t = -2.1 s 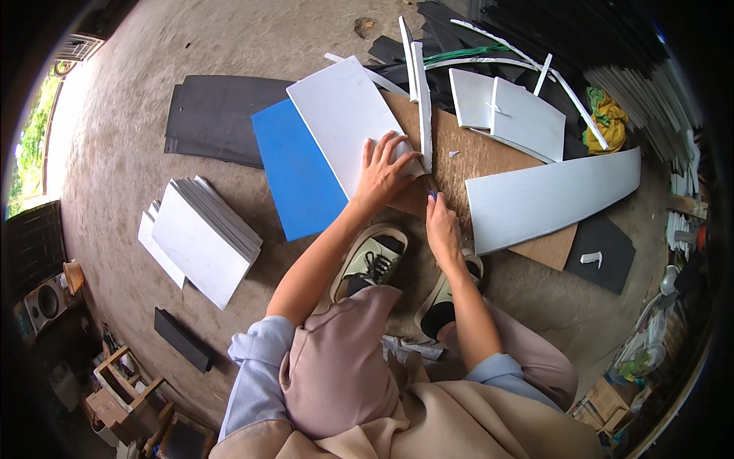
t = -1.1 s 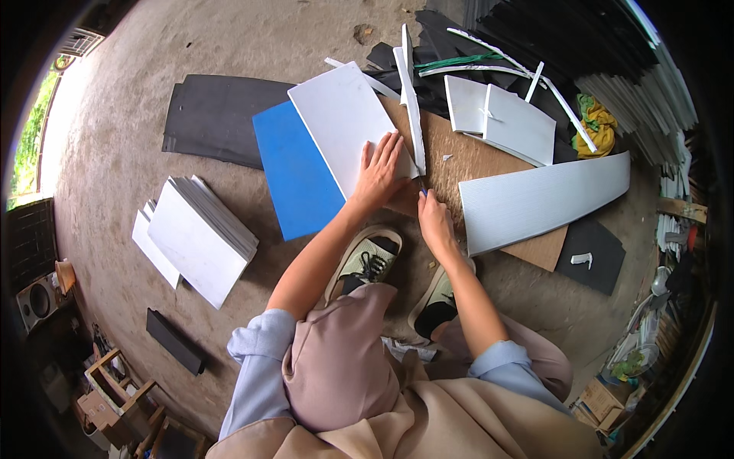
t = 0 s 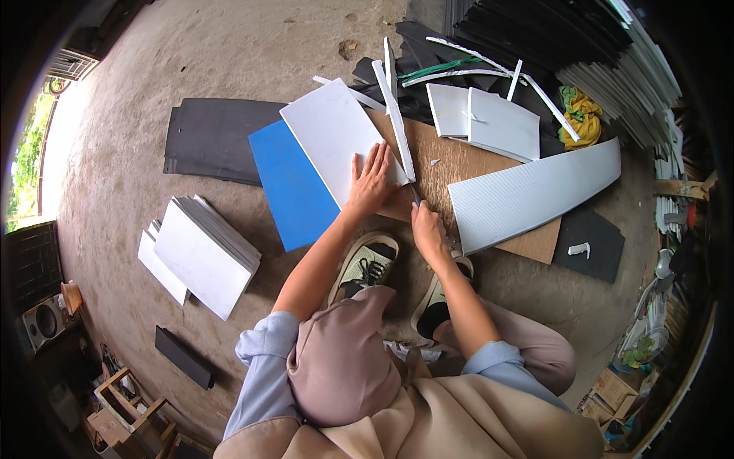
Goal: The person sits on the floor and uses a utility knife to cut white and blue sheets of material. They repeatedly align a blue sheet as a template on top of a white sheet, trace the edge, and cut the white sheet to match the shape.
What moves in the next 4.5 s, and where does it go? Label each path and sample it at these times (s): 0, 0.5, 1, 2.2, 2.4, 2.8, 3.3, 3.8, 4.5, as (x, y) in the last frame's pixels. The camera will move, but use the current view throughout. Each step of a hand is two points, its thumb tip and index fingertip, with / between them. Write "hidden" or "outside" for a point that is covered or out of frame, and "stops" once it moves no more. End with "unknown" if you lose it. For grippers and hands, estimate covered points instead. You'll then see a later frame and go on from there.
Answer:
blue utility knife: (417, 202) (423, 212) (428, 171) (440, 176) (424, 199) (418, 203) (416, 205) (434, 198) (443, 170)
white rectangular foam sheet: (339, 140) (339, 140) (338, 139) (341, 142) (340, 141) (341, 139) (343, 140) (341, 139) (350, 127)
narrow white foam strip: (395, 119) (395, 119) (385, 117) (404, 124) (404, 124) (404, 124) (404, 124) (404, 124) (436, 99)
left hand: (398, 185)/(388, 147) (399, 187)/(388, 147) (402, 194)/(396, 155) (400, 194)/(403, 171) (400, 189)/(404, 170) (399, 188)/(405, 167) (397, 187)/(404, 166) (400, 194)/(403, 171) (393, 193)/(400, 161)
right hand: (415, 204)/(421, 210) (421, 216)/(428, 220) (409, 175)/(422, 170) (428, 172)/(435, 178) (422, 200)/(429, 197) (416, 205)/(422, 208) (414, 208)/(421, 209) (421, 192)/(430, 198) (422, 164)/(437, 161)

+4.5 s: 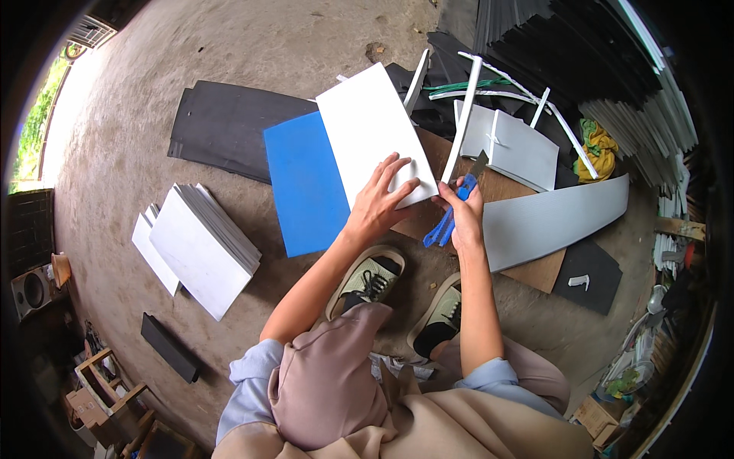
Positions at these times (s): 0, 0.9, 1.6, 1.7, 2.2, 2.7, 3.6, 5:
blue utility knife: (462, 193) (493, 123) (598, 158) (592, 161) (512, 103) (541, 125) (512, 132) (476, 150)
white rectangular foam sheet: (373, 135) (400, 114) (508, 261) (499, 250) (448, 216) (433, 226) (441, 250) (410, 192)
narrow white foam strip: (464, 118) (490, 57) (655, 126) (650, 134) (575, 26) hidden hidden hidden
left hand: (409, 210)/(422, 179) (432, 142)/(450, 114) (600, 211)/(610, 193) (575, 196)/(582, 178) (501, 123)/(505, 107) (470, 120)/(467, 97) (475, 89)/(465, 68) (457, 122)/(453, 106)
right hand: (443, 184)/(457, 182) (475, 113)/(495, 108) (596, 178)/(619, 178) (576, 174)/(604, 173) (498, 103)/(535, 96) (537, 114)/(544, 119) (524, 162)/(528, 143) (480, 159)/(485, 152)

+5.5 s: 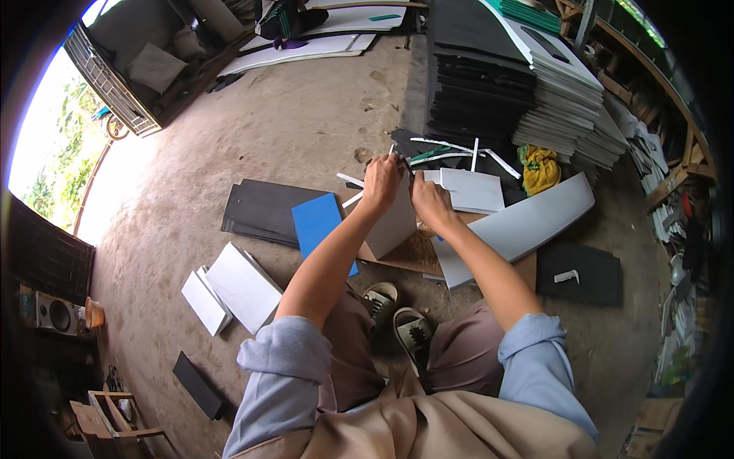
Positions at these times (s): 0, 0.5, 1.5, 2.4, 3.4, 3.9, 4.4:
blue utility knife: (416, 184) (420, 184) (444, 207) (402, 231) (382, 244) stops
white rectangular foam sheet: (392, 221) (396, 220) (390, 214) (305, 211) (234, 247) (241, 288) (241, 287)
left hand: (401, 169)/(399, 163) (405, 170)/(401, 163) (393, 173)/(385, 165) (275, 199)/(263, 196) (243, 285)/(227, 284) (253, 315)/(239, 316) (304, 267)/(291, 256)
right hand: (420, 190)/(423, 181) (425, 189)/(427, 184) (437, 194)/(443, 196) (409, 236)/(412, 222) (275, 251)/(267, 235) (279, 286)/(277, 273) (386, 225)/(384, 216)

